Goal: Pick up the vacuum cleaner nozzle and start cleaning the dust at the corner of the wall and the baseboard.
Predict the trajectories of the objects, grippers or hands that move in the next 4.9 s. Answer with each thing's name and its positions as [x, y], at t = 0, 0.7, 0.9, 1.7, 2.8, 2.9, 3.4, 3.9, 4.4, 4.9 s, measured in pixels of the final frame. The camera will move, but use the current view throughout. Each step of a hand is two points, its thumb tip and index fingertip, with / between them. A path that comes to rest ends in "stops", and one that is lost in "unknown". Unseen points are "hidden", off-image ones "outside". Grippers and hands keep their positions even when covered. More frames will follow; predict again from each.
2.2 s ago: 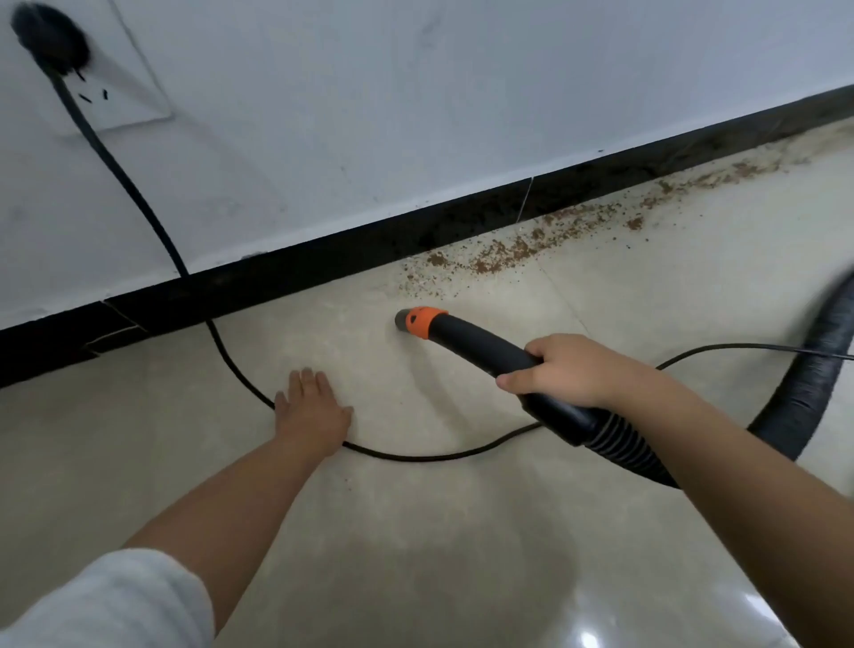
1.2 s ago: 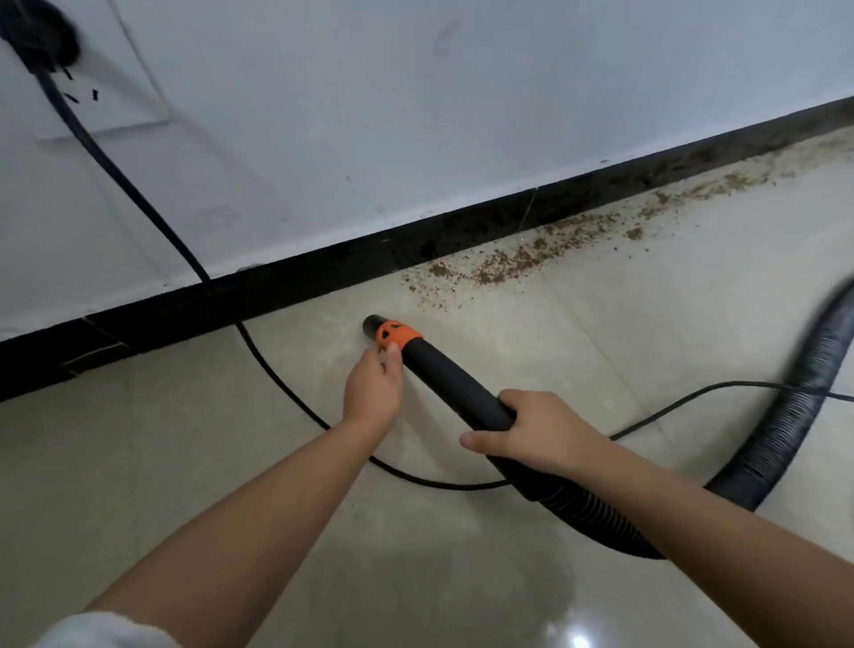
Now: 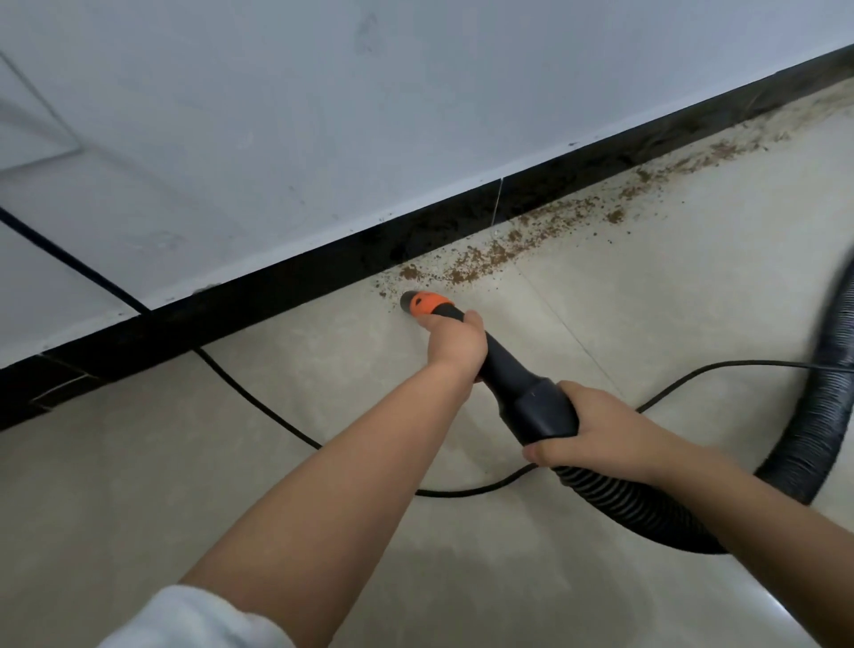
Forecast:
black vacuum hose nozzle with orange collar: [504, 373] [489, 396] [461, 377] [469, 345] [368, 367] [355, 372] [473, 362] [479, 372] [329, 445] [248, 456]
left hand: [465, 310]/[434, 313] [450, 326]/[408, 330] [427, 309]/[396, 321] [466, 291]/[427, 283] [331, 326]/[277, 339] [317, 335]/[266, 347] [424, 321]/[356, 363] [424, 330]/[344, 375] [278, 421]/[244, 458] [204, 432]/[192, 449]
right hand: [514, 451]/[529, 413] [493, 479]/[523, 443] [458, 446]/[486, 412] [452, 394]/[482, 372] [372, 422]/[380, 397] [358, 428]/[367, 403] [549, 438]/[513, 400] [561, 445]/[518, 421] [378, 505]/[367, 468] [270, 526]/[278, 483]

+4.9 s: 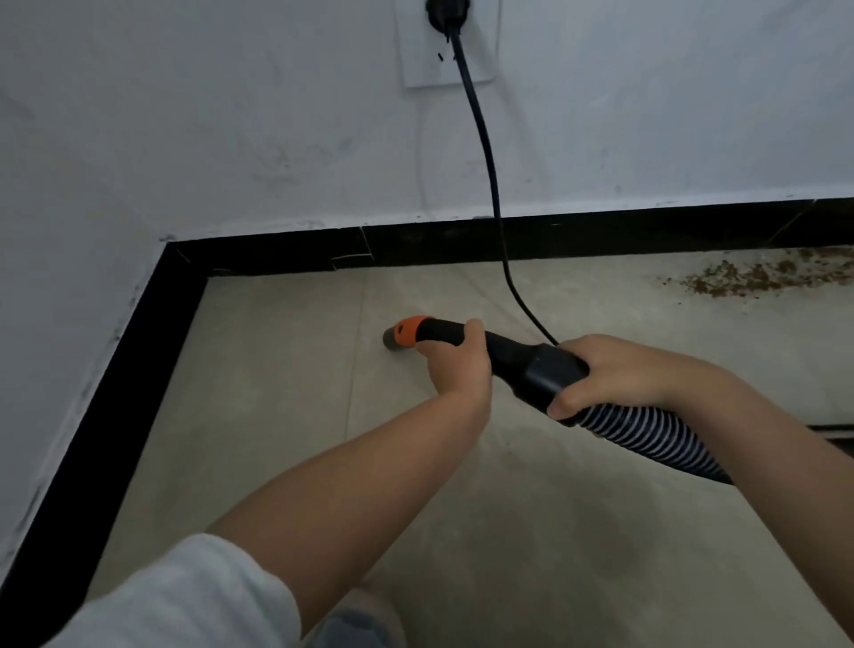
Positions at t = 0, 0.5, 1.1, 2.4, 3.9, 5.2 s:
black vacuum hose nozzle with orange collar: [507, 358] [786, 393] outside outside outside outside
left hand: [474, 326]/[446, 336] [735, 334]/[602, 317] outside/[786, 360] [832, 372]/[751, 358] outside/[838, 351] outside/[823, 330]
right hand: [532, 414]/[534, 387] outside/[779, 447] outside outside outside outside

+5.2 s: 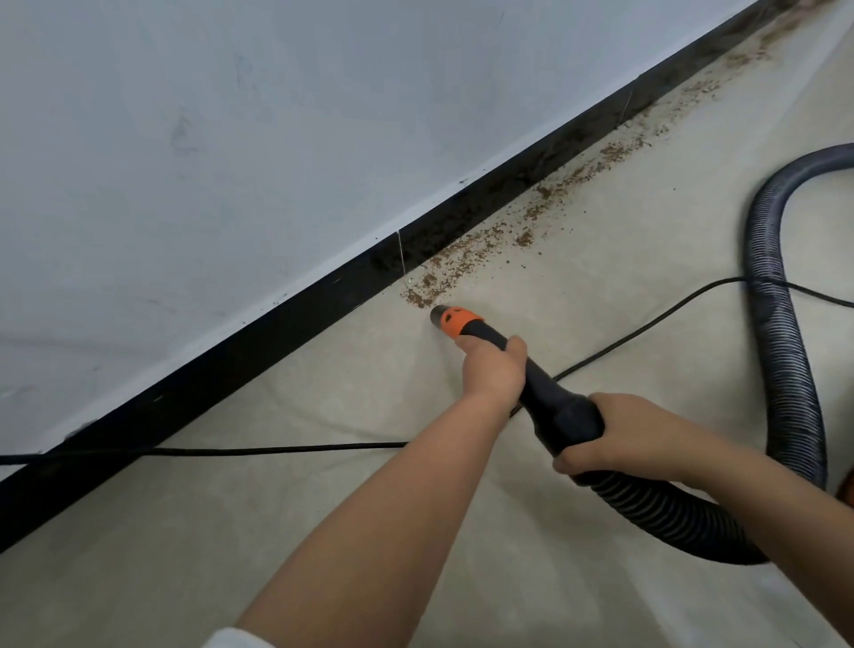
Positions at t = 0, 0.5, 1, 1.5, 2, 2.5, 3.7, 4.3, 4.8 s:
black vacuum hose nozzle with orange collar: [536, 390] [464, 360] [464, 365] [562, 380] [484, 339] [459, 366] [390, 406] [523, 319] [652, 331]
left hand: [508, 335]/[458, 336] [440, 311]/[418, 318] [447, 308]/[414, 305] [525, 317]/[480, 314] [459, 283]/[425, 278] [426, 313]/[385, 312] [359, 359]/[308, 361] [512, 285]/[481, 291] [627, 293]/[564, 299]
right hand: [545, 466]/[563, 444] [469, 419]/[488, 405] [467, 425]/[491, 408] [562, 446]/[577, 422] [474, 390]/[492, 380] [464, 422]/[481, 403] [407, 476]/[421, 452] [538, 370]/[564, 365] [690, 391]/[698, 382]

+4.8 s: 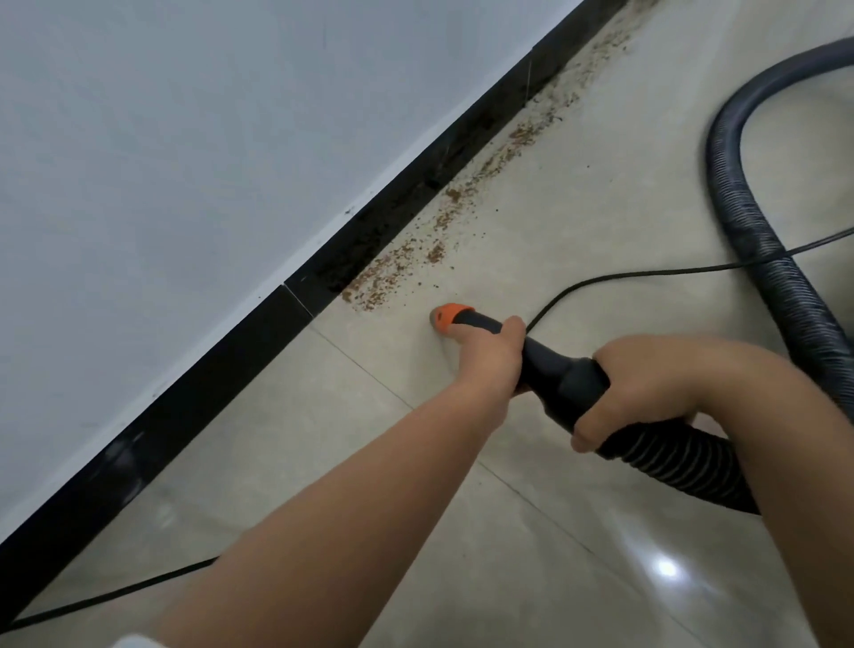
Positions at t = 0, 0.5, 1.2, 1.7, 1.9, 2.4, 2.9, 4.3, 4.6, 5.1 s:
black vacuum hose nozzle with orange collar: [539, 367] [591, 346] [487, 360] [482, 363] [513, 354] [450, 387] [453, 342] [407, 328] [421, 310] [433, 307]
left hand: [515, 322]/[464, 330] [562, 294]/[511, 302] [458, 306]/[401, 308] [460, 311]/[411, 310] [492, 300]/[442, 296] [410, 333]/[363, 332] [431, 289]/[397, 284] [392, 279]/[370, 270] [405, 257]/[388, 254] [416, 258]/[394, 253]
right hand: [565, 450]/[582, 428] [575, 385]/[614, 370] [468, 397]/[509, 384] [462, 402]/[510, 391] [492, 393]/[538, 386] [432, 431]/[468, 404] [432, 375]/[471, 364] [387, 362]/[427, 347] [400, 339]/[438, 330] [412, 336]/[450, 327]

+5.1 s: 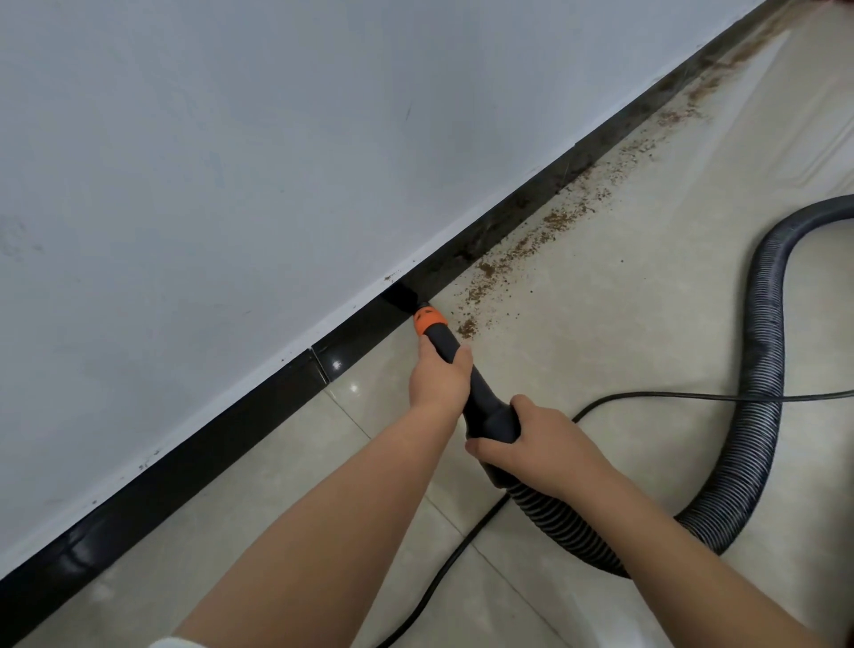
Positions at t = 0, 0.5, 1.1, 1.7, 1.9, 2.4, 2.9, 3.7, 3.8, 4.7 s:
black vacuum hose nozzle with orange collar: [479, 399] [421, 499] [546, 479] [533, 389] [504, 381] [582, 431] [594, 391] [619, 384] [618, 372] [545, 374]
left hand: [462, 341]/[433, 329] [393, 440]/[345, 425] [514, 407]/[466, 392] [512, 331]/[478, 326] [489, 325]/[466, 322] [553, 368]/[516, 358] [572, 330]/[524, 317] [599, 319]/[550, 310] [600, 310]/[550, 298] [520, 326]/[489, 320]
right hand: [460, 436]/[506, 432] [420, 568]/[464, 531] [535, 553]/[587, 530] [525, 436]/[564, 423] [498, 426]/[534, 409] [577, 490]/[624, 474] [581, 430]/[614, 429] [605, 420]/[636, 422] [602, 406]/[630, 411] [554, 420]/[587, 404]

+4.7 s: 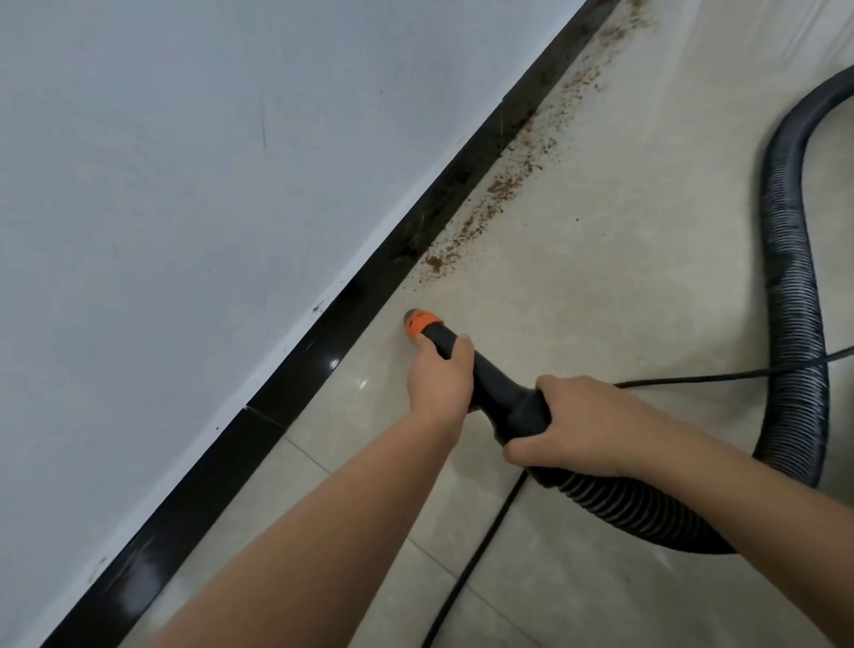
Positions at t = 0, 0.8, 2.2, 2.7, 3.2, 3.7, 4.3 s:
black vacuum hose nozzle with orange collar: [490, 387] [512, 332] [477, 319] [478, 337] [442, 409] [451, 460] [472, 389]
left hand: [459, 335]/[432, 331] [484, 279]/[453, 280] [456, 267]/[432, 260] [453, 290]/[426, 280] [411, 363]/[381, 349] [415, 402]/[376, 385] [447, 332]/[415, 319]
right hand: [496, 449]/[532, 420] [508, 377]/[539, 358] [468, 356]/[508, 340] [476, 376]/[512, 356] [451, 465]/[491, 433] [464, 525]/[502, 488] [466, 441]/[512, 419]

